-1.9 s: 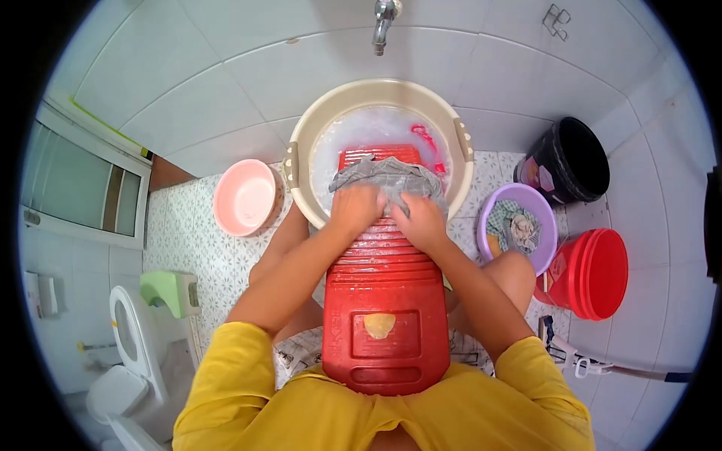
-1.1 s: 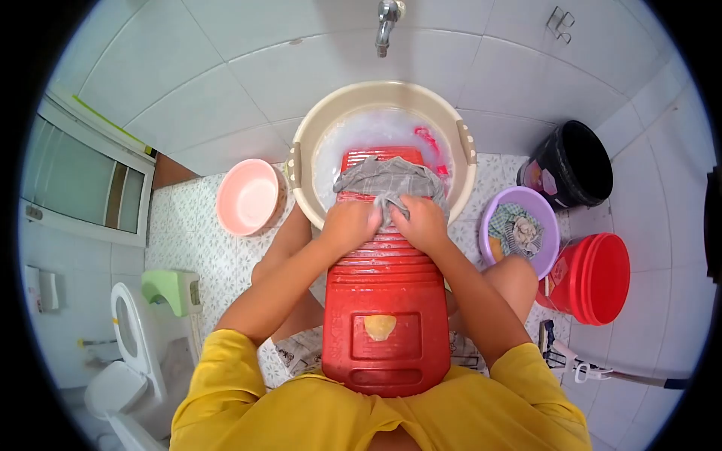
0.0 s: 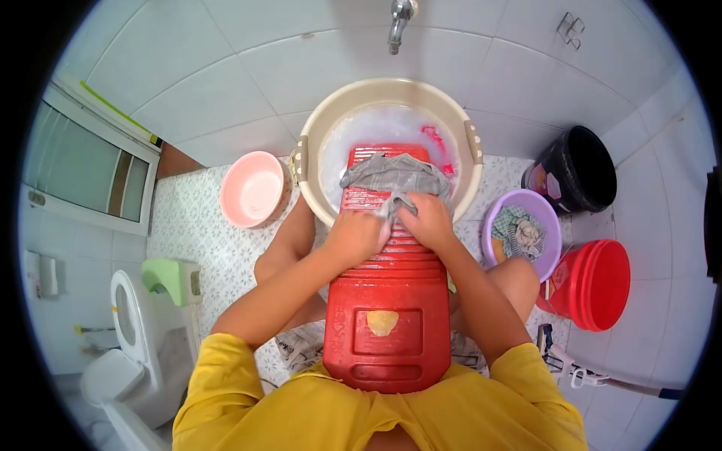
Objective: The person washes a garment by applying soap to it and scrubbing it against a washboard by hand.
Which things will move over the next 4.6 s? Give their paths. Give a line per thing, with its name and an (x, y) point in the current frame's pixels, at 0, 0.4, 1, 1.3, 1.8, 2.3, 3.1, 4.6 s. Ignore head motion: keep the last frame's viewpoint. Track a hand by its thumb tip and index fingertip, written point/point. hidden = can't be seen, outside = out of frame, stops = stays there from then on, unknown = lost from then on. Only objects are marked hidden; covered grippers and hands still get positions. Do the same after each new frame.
left hand: (384, 224)/(373, 229) (382, 181)/(374, 191) (387, 196)/(378, 202) (383, 202)/(374, 210) (384, 219)/(375, 222) (352, 187)/(345, 190) (357, 173)/(359, 176) (383, 177)/(373, 179)
right hand: (400, 207)/(409, 205) (402, 205)/(411, 203) (401, 203)/(409, 201) (399, 206)/(408, 206) (399, 203)/(408, 204) (404, 196)/(414, 206) (406, 218)/(407, 198) (404, 197)/(411, 188)

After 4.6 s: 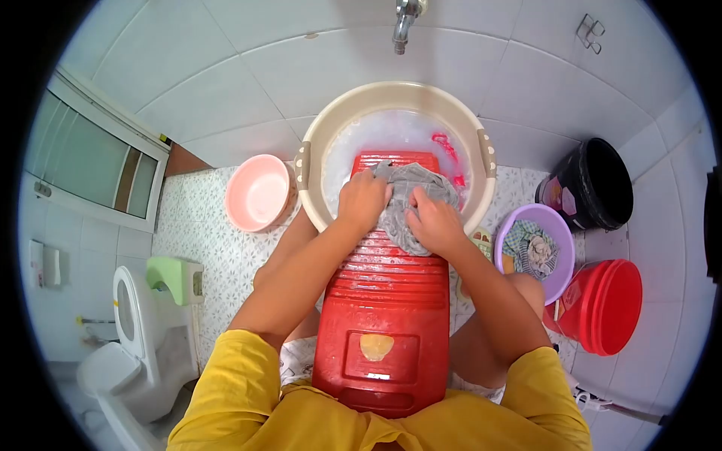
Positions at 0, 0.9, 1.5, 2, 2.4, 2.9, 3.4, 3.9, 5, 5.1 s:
wet gray garment: (406, 200) (400, 198) (400, 199) (403, 196) (407, 196) (408, 195) (408, 195) (409, 192) (385, 202) (384, 195)
left hand: (387, 189)/(377, 191) (376, 222)/(379, 207) (382, 243)/(383, 237) (381, 227)/(382, 217) (388, 185)/(381, 182) (382, 184)/(376, 186) (381, 188)/(374, 192) (383, 237)/(374, 240) (371, 214)/(363, 205) (374, 213)/(366, 203)
right hand: (409, 212)/(417, 202) (406, 217)/(415, 207) (409, 219)/(418, 207) (409, 224)/(416, 222) (408, 221)/(416, 223) (408, 218)/(417, 219) (406, 222)/(416, 213) (395, 258)/(400, 243) (384, 254)/(390, 247) (387, 220)/(394, 214)

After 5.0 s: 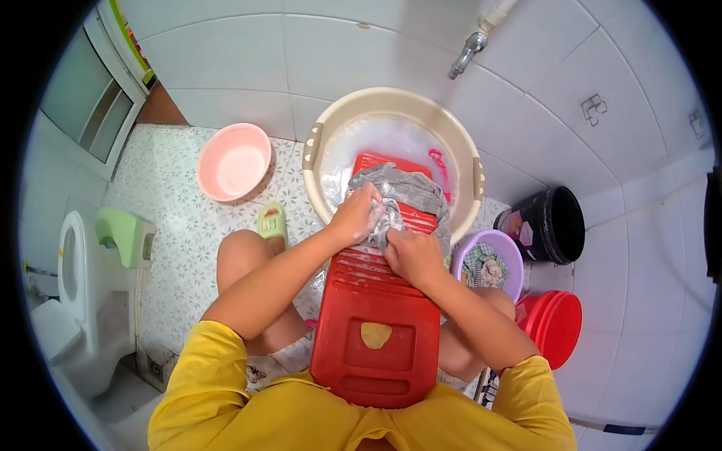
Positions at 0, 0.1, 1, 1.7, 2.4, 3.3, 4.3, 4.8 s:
wet gray garment: (398, 201) (395, 194) (394, 190) (403, 195) (424, 200) stops
left hand: (381, 209)/(374, 199) (382, 209)/(377, 198) (379, 198)/(375, 192) (381, 203)/(379, 182) (418, 205)/(413, 190) (399, 205)/(394, 200) (403, 225)/(393, 226) (406, 238)/(396, 233)
right hand: (389, 248)/(395, 243) (392, 217)/(399, 213) (396, 214)/(401, 218) (422, 222)/(431, 205) (423, 235)/(425, 221) (417, 226)/(419, 216) (411, 226)/(413, 210) (413, 223)/(415, 216)

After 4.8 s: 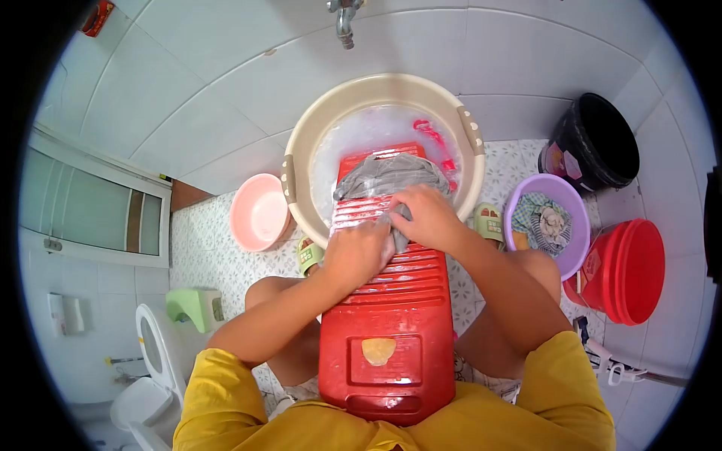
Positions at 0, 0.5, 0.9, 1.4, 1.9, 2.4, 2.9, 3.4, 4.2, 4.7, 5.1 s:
wet gray garment: (390, 186) (386, 187) (382, 191) (385, 188) (385, 187) (379, 197) (382, 191) (379, 192) (389, 191) (391, 194) (397, 186)
left hand: (389, 237)/(379, 236) (384, 235)/(378, 232) (383, 246)/(374, 248) (378, 220)/(370, 223) (375, 170)/(372, 177) (361, 231)/(345, 212) (369, 223)/(359, 202) (305, 211)/(311, 201) (387, 259)/(387, 244) (403, 251)/(394, 245) (398, 197)/(387, 202)
right hand: (395, 217)/(397, 207) (397, 213)/(408, 203) (395, 210)/(406, 201) (397, 207)/(408, 199) (401, 208)/(402, 181) (407, 217)/(403, 195) (411, 222)/(398, 183) (424, 196)/(425, 170) (402, 214)/(413, 210) (404, 203)/(411, 203) (413, 184)/(421, 187)

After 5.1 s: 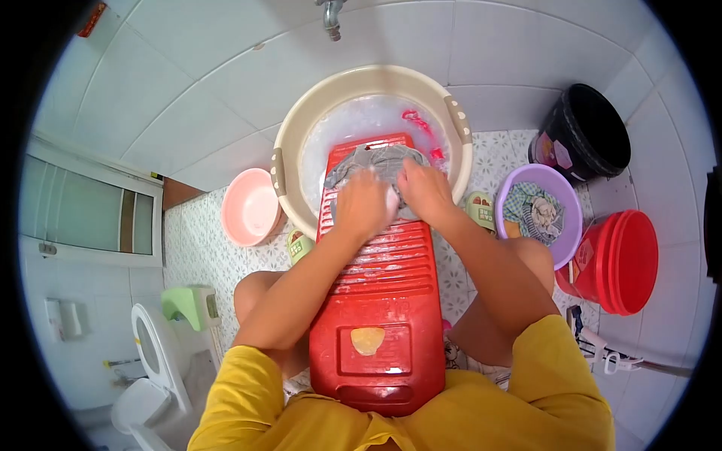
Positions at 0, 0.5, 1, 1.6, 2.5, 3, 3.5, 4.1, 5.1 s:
wet gray garment: (385, 176) (385, 175) (384, 174) (377, 173) (380, 174) (374, 184) (361, 189) (375, 188) (375, 187)
left hand: (385, 186)/(375, 192) (382, 185)/(371, 188) (381, 172)/(369, 179) (386, 188)/(378, 191) (390, 194)/(381, 194) (349, 226)/(341, 185) (319, 195)/(315, 192) (349, 215)/(345, 208) (362, 247)/(360, 236)
right hand: (400, 174)/(409, 176) (400, 182)/(406, 177) (401, 180)/(402, 173) (399, 177)/(406, 173) (397, 186)/(402, 182) (394, 199)/(407, 188) (419, 189)/(413, 172) (404, 202)/(402, 197) (390, 202)/(399, 190)

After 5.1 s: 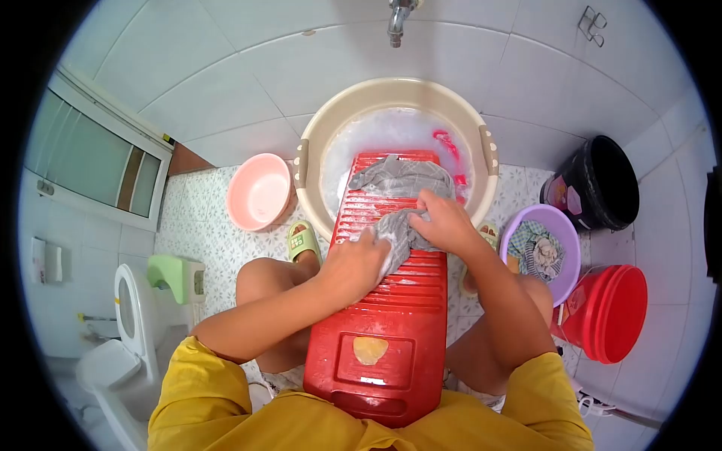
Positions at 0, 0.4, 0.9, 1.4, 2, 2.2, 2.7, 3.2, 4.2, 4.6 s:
left hand: (378, 257)/(378, 246) (382, 239)/(378, 237) (391, 226)/(384, 226) (386, 233)/(385, 229) (394, 256)/(386, 255) (373, 190)/(367, 192) (371, 201)/(366, 195) (348, 196)/(339, 197) (370, 186)/(359, 182) (384, 207)/(372, 202)
right hand: (414, 218)/(423, 207) (414, 215)/(421, 205) (419, 210)/(424, 197) (421, 221)/(418, 210) (417, 218)/(417, 217) (414, 220)/(414, 219) (412, 226)/(412, 220) (415, 220)/(421, 212) stops

